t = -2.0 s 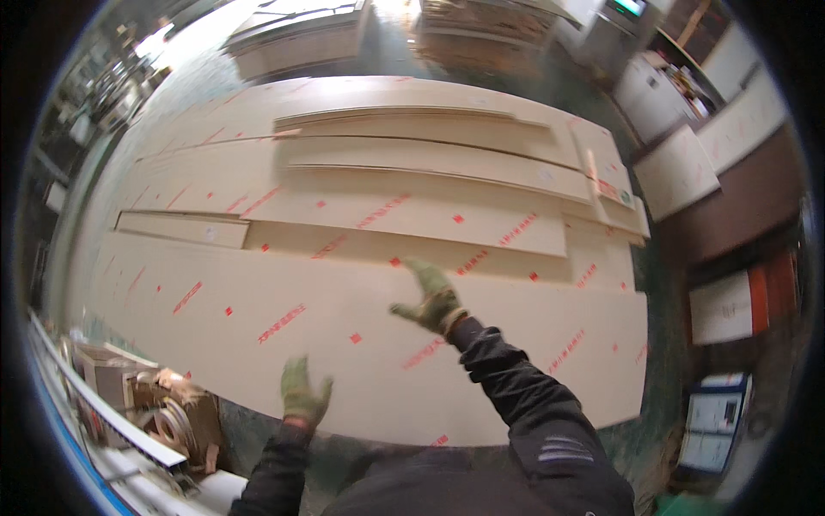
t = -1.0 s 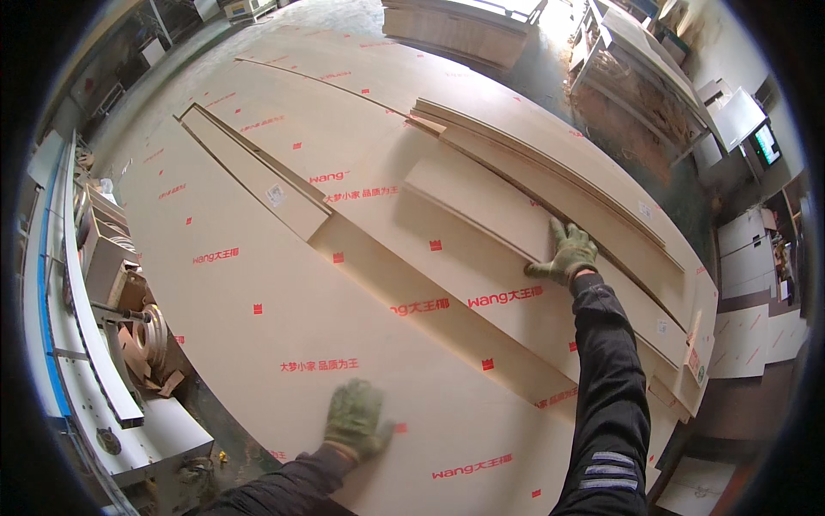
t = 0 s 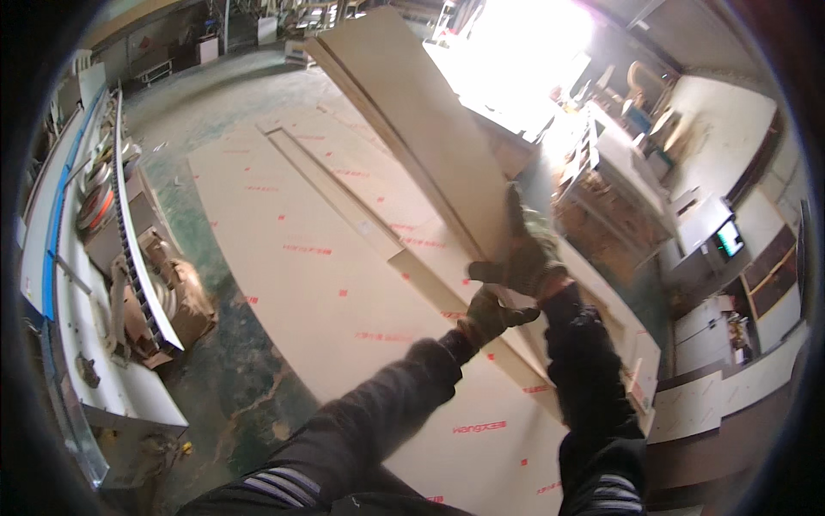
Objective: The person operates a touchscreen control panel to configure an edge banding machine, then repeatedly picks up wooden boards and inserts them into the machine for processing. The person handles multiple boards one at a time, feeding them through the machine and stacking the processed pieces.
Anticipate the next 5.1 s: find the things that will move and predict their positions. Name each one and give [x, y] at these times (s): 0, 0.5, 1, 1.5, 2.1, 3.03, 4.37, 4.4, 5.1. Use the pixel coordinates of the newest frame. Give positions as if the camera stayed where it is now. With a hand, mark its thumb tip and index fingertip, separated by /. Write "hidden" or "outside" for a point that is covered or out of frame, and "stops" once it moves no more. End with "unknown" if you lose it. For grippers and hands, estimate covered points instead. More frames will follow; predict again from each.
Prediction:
long beige wooden board with label: [480, 217] [379, 129] [259, 62] [285, 234] [306, 317] [284, 335] [205, 334] [206, 340] [192, 371]
left hand: [526, 314]/[510, 277] [385, 250]/[381, 216] [55, 285]/[75, 216] [171, 502]/[83, 424] unknown
right hand: [475, 272]/[523, 181] [399, 214]/[406, 148] [140, 275]/[148, 245] [300, 244]/[256, 204] [289, 298]/[282, 314] [273, 321]/[259, 337] [243, 323]/[197, 323] [242, 321]/[203, 324] [233, 284]/[227, 283]

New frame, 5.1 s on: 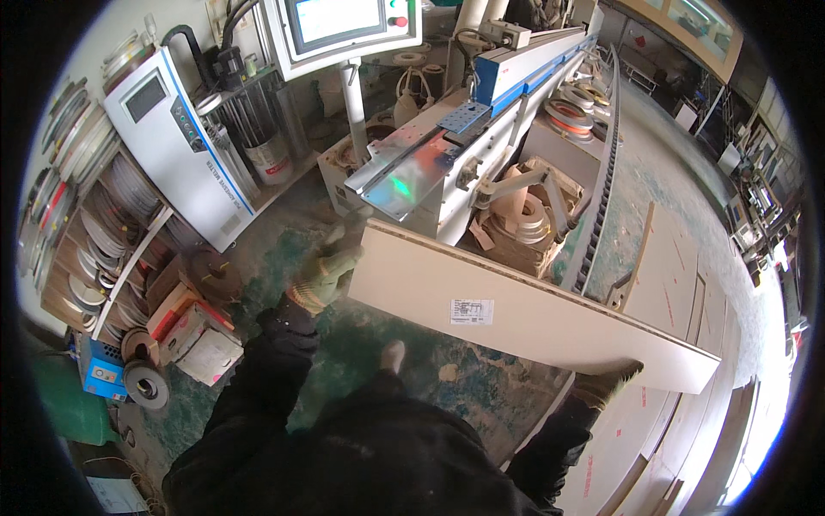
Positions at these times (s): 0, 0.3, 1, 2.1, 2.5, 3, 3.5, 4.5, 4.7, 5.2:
long beige wooden board with label: [541, 322] [514, 255] [523, 207] [508, 161] [514, 181] [520, 170] [525, 164] [552, 143] [566, 140] [597, 120]
left hand: [355, 252]/[359, 221] [365, 203]/[372, 192] [417, 174]/[414, 167] [417, 185]/[405, 156] [391, 172]/[372, 152] [390, 174]/[372, 154] [389, 176]/[372, 153] [389, 178]/[367, 159] [387, 176]/[367, 156] [386, 170]/[370, 154]
right hand: [636, 358]/[628, 344] [609, 332]/[604, 323] [576, 280]/[573, 279] [495, 218]/[484, 218] [503, 208]/[497, 209] [514, 195]/[508, 195] [519, 184]/[514, 185] [541, 151]/[533, 149] [544, 148]/[536, 148] [469, 267]/[468, 269]

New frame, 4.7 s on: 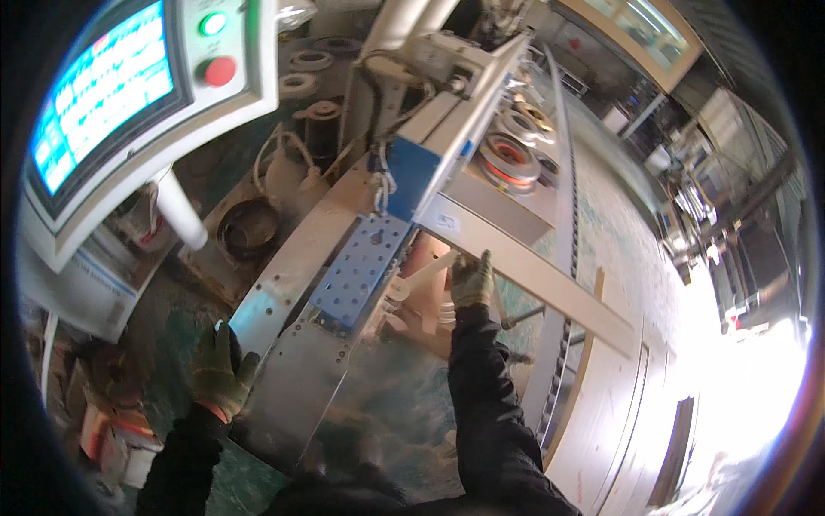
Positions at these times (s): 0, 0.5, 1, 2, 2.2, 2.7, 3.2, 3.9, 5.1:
long beige wooden board with label: [528, 271] [585, 244] stops
left hand: [253, 361]/[219, 324] [252, 339]/[226, 307] [259, 329]/[233, 294] [267, 414]/[242, 389] [348, 489]/[335, 463] outside outside outside outside
right hand: [486, 255]/[475, 254] [383, 417]/[382, 415] [399, 502]/[401, 500] outside outside outside outside outside outside

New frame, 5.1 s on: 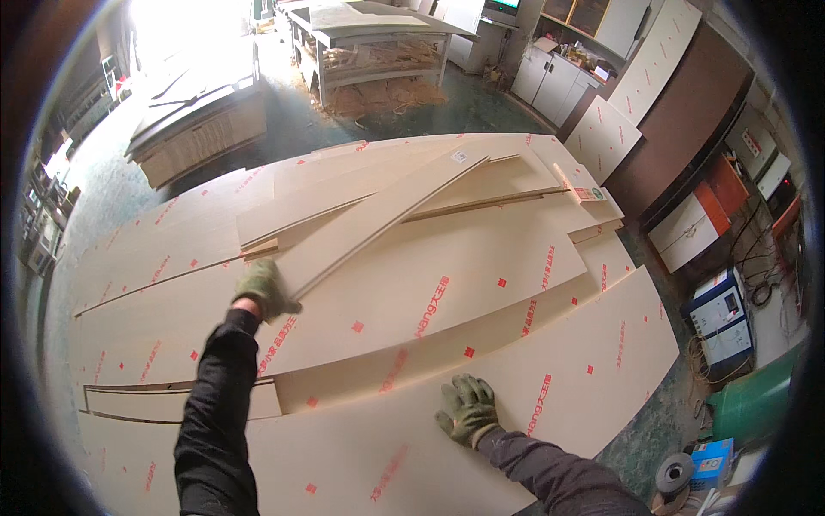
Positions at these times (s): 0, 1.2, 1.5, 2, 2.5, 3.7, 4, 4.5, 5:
narrow beige wooden board with label: [380, 213] [279, 281] hidden hidden hidden hidden hidden hidden hidden
left hand: [298, 311]/[269, 267] outside unknown
right hand: [439, 416]/[447, 388] [524, 498]/[505, 474] outside unknown

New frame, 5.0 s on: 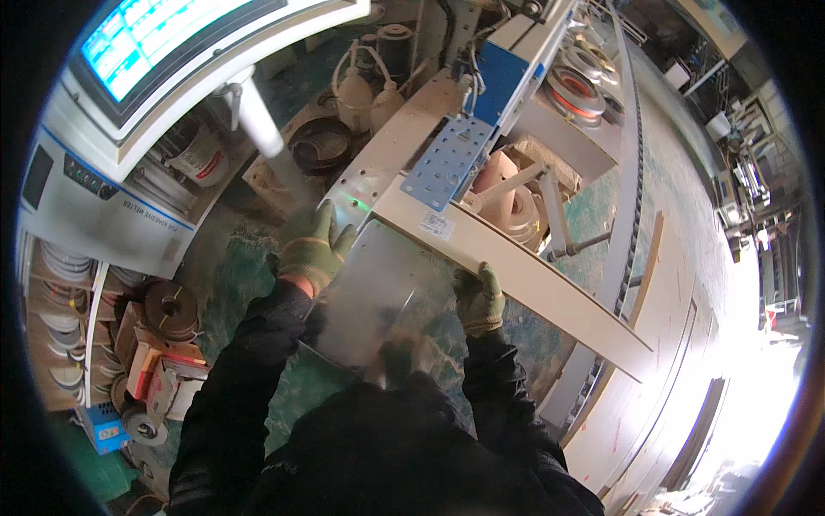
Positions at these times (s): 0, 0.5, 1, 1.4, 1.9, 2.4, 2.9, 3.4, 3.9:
narrow beige wooden board with label: [522, 275] [524, 268] [536, 258] [547, 240] [556, 224] [587, 197] [633, 166] stops
left hand: [348, 231]/[330, 208] [349, 234]/[329, 206] [351, 238]/[329, 209] [350, 243]/[326, 211] [347, 243]/[324, 206] [340, 238]/[323, 222] [333, 216]/[318, 193] [345, 195]/[330, 174] [447, 343]/[447, 317]
right hand: [488, 266]/[476, 260] [488, 258]/[478, 248] [498, 246]/[489, 236] [510, 222]/[501, 214] [521, 204]/[511, 199] [528, 162]/[516, 157] [455, 325]/[449, 319] [459, 439]/[465, 428] [487, 484]/[497, 472]

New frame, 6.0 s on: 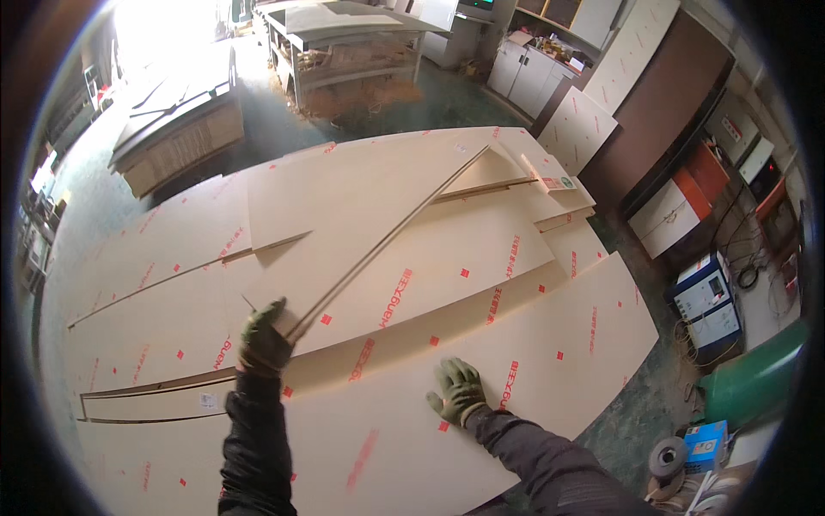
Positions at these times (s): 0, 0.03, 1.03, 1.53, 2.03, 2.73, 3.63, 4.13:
long beige wooden board with label: [376, 232] [380, 233] [320, 368] hidden hidden hidden hidden hidden
left hand: [270, 306]/[277, 297] [279, 311]/[287, 302] outside unknown
right hand: [431, 398]/[439, 370] [430, 397]/[439, 369] outside/[376, 502] unknown

